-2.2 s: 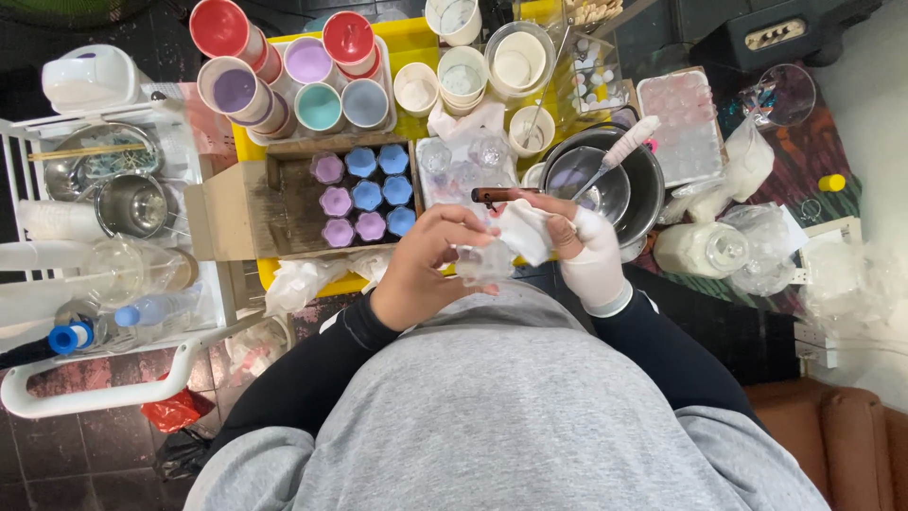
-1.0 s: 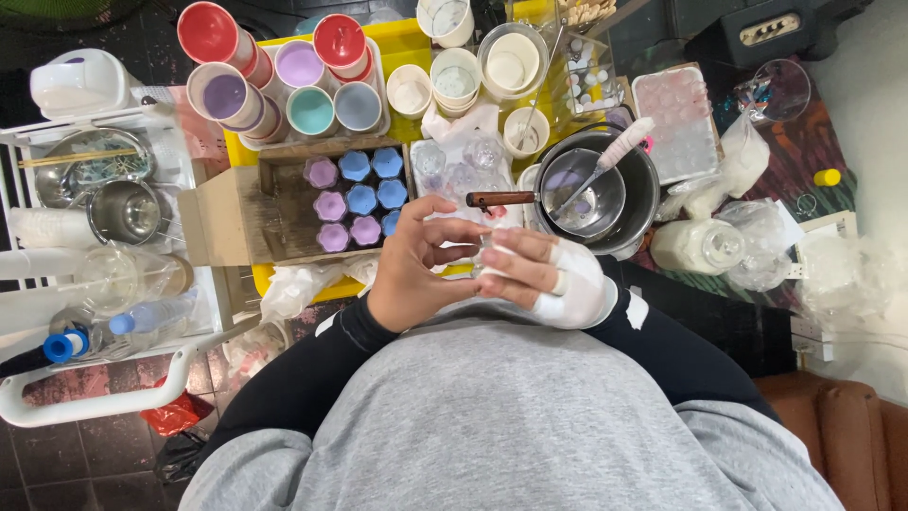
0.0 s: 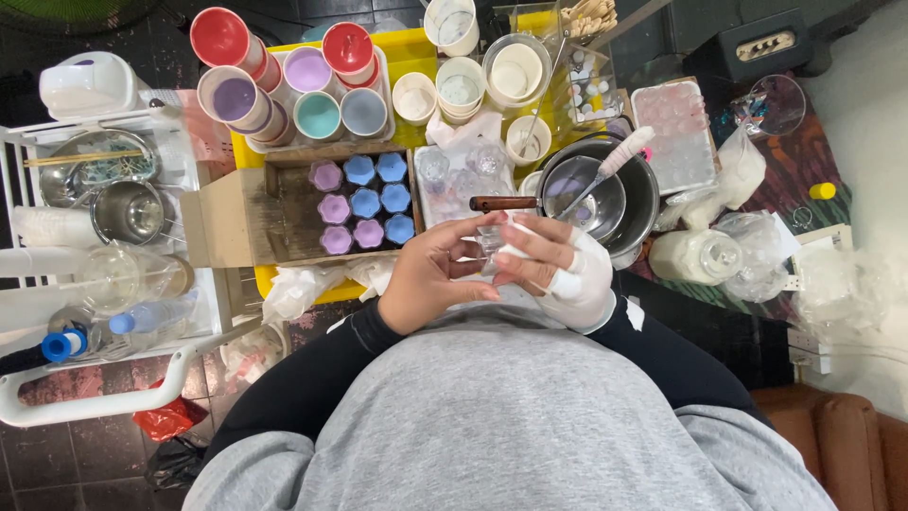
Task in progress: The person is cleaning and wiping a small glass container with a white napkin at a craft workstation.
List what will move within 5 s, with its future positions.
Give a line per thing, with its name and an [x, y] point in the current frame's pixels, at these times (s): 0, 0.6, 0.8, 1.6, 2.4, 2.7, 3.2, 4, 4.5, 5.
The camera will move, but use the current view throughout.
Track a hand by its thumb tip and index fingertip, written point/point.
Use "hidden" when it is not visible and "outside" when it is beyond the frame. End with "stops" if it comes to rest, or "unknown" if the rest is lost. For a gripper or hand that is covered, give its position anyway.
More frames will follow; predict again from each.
white napkin: [514, 250] [513, 264] [507, 261] [489, 240] [496, 254] [491, 260] [542, 257] [485, 266] [530, 251] [498, 267]
small clear glass container: [490, 248] [482, 256] [474, 249] [479, 260] [504, 271] [489, 271] [499, 250] [479, 278] [471, 265] [485, 280]
left hand: [493, 298]/[495, 211] [477, 289]/[456, 209] [474, 279]/[471, 227] [477, 298]/[448, 210] [487, 299]/[471, 243] [482, 301]/[458, 234] [492, 292]/[484, 223] [483, 300]/[474, 250] [476, 296]/[456, 241] [482, 289]/[480, 257]
right hand: [496, 277]/[500, 252] [491, 278]/[484, 229] [510, 275]/[495, 259] [486, 294]/[471, 279] [498, 319]/[483, 248] [501, 277]/[485, 263] [511, 270]/[526, 231] [494, 291]/[466, 267] [523, 250]/[510, 225] [488, 302]/[462, 259]

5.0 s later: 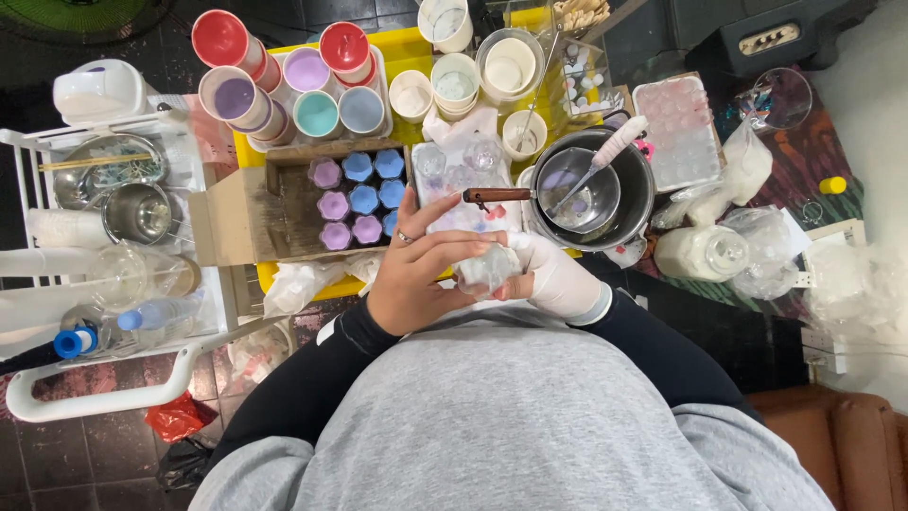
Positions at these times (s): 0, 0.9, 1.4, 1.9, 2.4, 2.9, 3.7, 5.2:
white napkin: [502, 261] [577, 287] [588, 293] [581, 288] [580, 274] [508, 248] [538, 265] [525, 216]
small clear glass container: [485, 268] [452, 155] stops
small clear glass container: [482, 156] [482, 156] [482, 156] [486, 150] [456, 129] [463, 249] [472, 253] [489, 268]
left hand: [487, 283]/[483, 250] [466, 176]/[450, 137] [472, 174]/[463, 132] [495, 173]/[486, 143] [459, 141]/[447, 103] [464, 274]/[457, 221] [481, 286]/[463, 230] [497, 301]/[492, 251]
right hand: [492, 295]/[466, 253] [576, 262]/[555, 245] [592, 270]/[570, 252] [585, 263]/[562, 248] [572, 270]/[563, 231] [498, 228]/[488, 212] [506, 269]/[517, 240] [539, 197]/[521, 173]

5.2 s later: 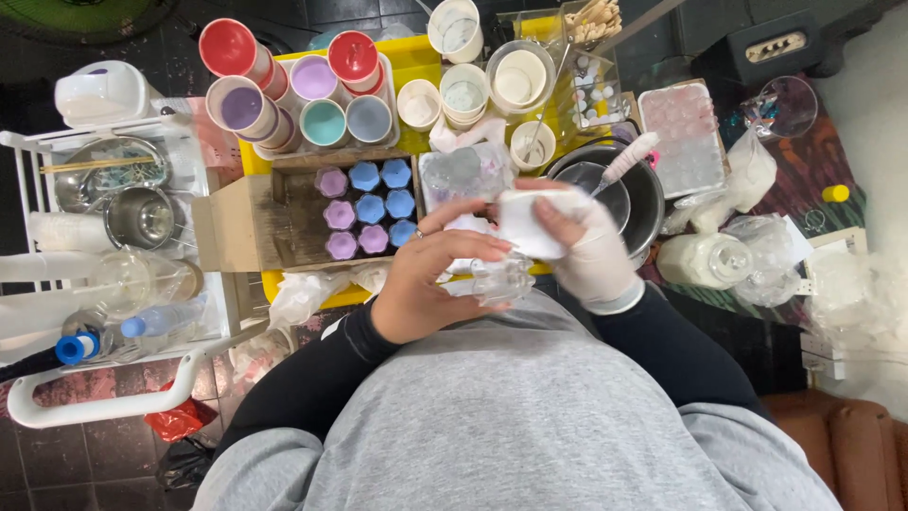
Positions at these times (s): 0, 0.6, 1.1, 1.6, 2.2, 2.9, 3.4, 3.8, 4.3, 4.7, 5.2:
white napkin: [529, 223] [520, 256] [511, 256] [494, 281] [563, 267] [512, 294] [540, 271] [545, 253] [602, 247] [612, 235] [621, 245]
small clear glass container: [501, 277] [509, 270] [498, 261] [484, 265] [467, 269] [470, 266] [466, 268] [478, 250] [559, 223] [565, 210] [566, 216]
left hand: [501, 307]/[497, 257] [499, 285]/[500, 254] [495, 280]/[491, 228] [477, 273]/[485, 235] [440, 249]/[485, 239] [452, 263]/[474, 238] [446, 275]/[465, 235] [464, 252]/[476, 219] [550, 218]/[560, 194] [558, 201]/[566, 183] [556, 205]/[570, 188]
right hand: [544, 204]/[526, 180] [499, 300]/[482, 244] [509, 281]/[505, 231] [479, 298]/[463, 247] [549, 256]/[551, 252] [511, 302]/[523, 304] [547, 273]/[561, 278] [547, 265]/[544, 260] [607, 242]/[618, 254] [615, 234]/[625, 247] [607, 238]/[619, 249]

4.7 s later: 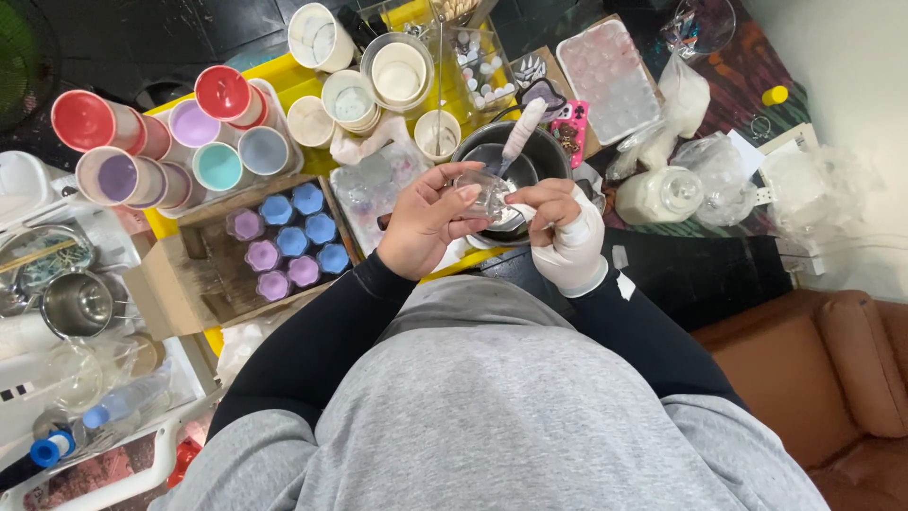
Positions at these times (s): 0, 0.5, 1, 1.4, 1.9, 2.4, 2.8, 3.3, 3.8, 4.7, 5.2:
white napkin: [526, 213] [541, 219] [544, 201] [543, 226] [522, 242] [543, 232] [557, 215] [561, 209] [563, 205] [546, 222] [535, 234]
small clear glass container: [481, 196] [483, 202] [477, 195] [471, 202] [474, 222] [488, 222] [506, 211] [507, 204] [470, 201] [441, 218] [445, 227]
left hand: [468, 189]/[477, 167] [467, 194]/[480, 171] [452, 173]/[488, 169] [449, 169]/[495, 186] [455, 186]/[497, 206] [472, 183]/[507, 202] [488, 168]/[523, 193] [478, 161]/[520, 182] [450, 170]/[480, 174] [421, 187]/[454, 191] [425, 197]/[459, 200]
right hand: [532, 209]/[540, 223] [527, 215]/[537, 225] [543, 194]/[570, 189] [539, 215]/[546, 194] [515, 251]/[510, 231] [516, 244]/[505, 204] [525, 236]/[521, 196] [529, 236]/[524, 193] [533, 207]/[525, 198] [567, 222]/[545, 201] [529, 247]/[530, 203]

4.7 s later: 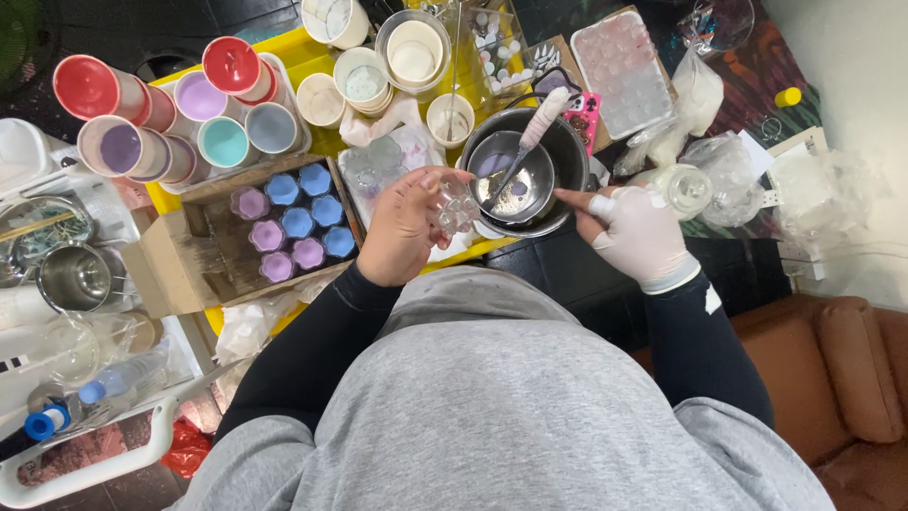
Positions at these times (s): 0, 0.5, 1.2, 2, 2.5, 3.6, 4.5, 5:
white napkin: [560, 216] [549, 227] [550, 211] [536, 216] [571, 207] [553, 215] [554, 204] [555, 212]
small clear glass container: [453, 207] [456, 216] [507, 183] [506, 178] [537, 191] [507, 173] [515, 178] [500, 191]
left hand: [434, 175]/[466, 181] [438, 186]/[472, 190] [497, 162]/[505, 154] [486, 153]/[501, 146] [519, 179]/[529, 155] [481, 149]/[503, 151] [487, 157]/[504, 146] [475, 152]/[514, 165]
right hand: [578, 217]/[557, 195] [542, 240]/[545, 195] [536, 206]/[562, 200] [529, 217]/[553, 223] [556, 227]/[579, 227] [543, 198]/[550, 206] [534, 194]/[561, 202] [561, 180]/[574, 165]

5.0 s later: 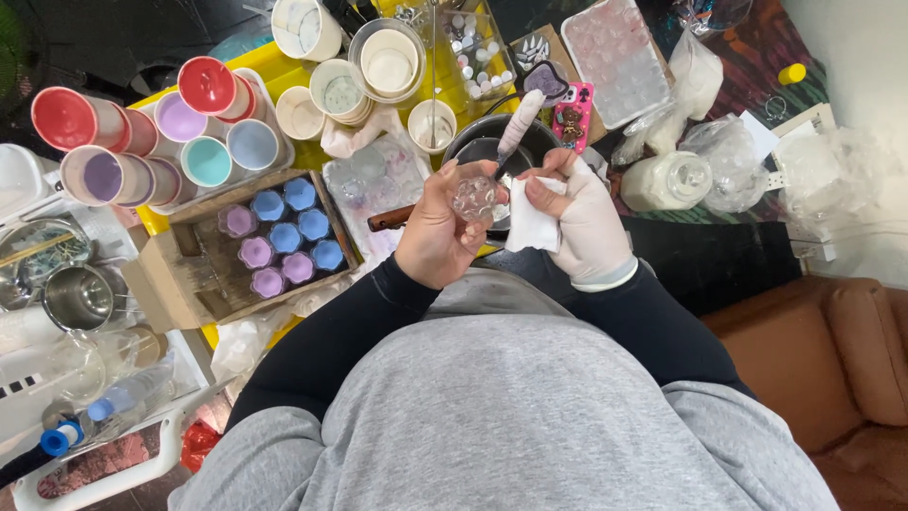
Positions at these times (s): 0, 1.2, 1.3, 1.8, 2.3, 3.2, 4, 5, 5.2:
white napkin: [533, 217] hidden hidden [547, 186] [562, 180] [509, 215] [503, 219] [522, 217] [517, 219]
small clear glass container: [475, 197] [417, 241] [418, 241] [418, 240] [427, 232] [473, 194] [473, 197] [471, 196] [466, 201]
left hand: [447, 159]/[489, 170] [374, 208]/[430, 209] [384, 204]/[432, 211] [388, 203]/[431, 208] [395, 197]/[439, 202] [448, 171]/[466, 161] [445, 183]/[463, 168] [441, 176]/[468, 165] [423, 176]/[476, 171]
right hand: [537, 184]/[550, 168] [539, 209]/[518, 192] [547, 206]/[524, 191] [556, 190]/[533, 178] [562, 188]/[548, 172] [513, 216]/[525, 224] [506, 218]/[516, 226] [511, 203]/[526, 218] [514, 200]/[547, 196]

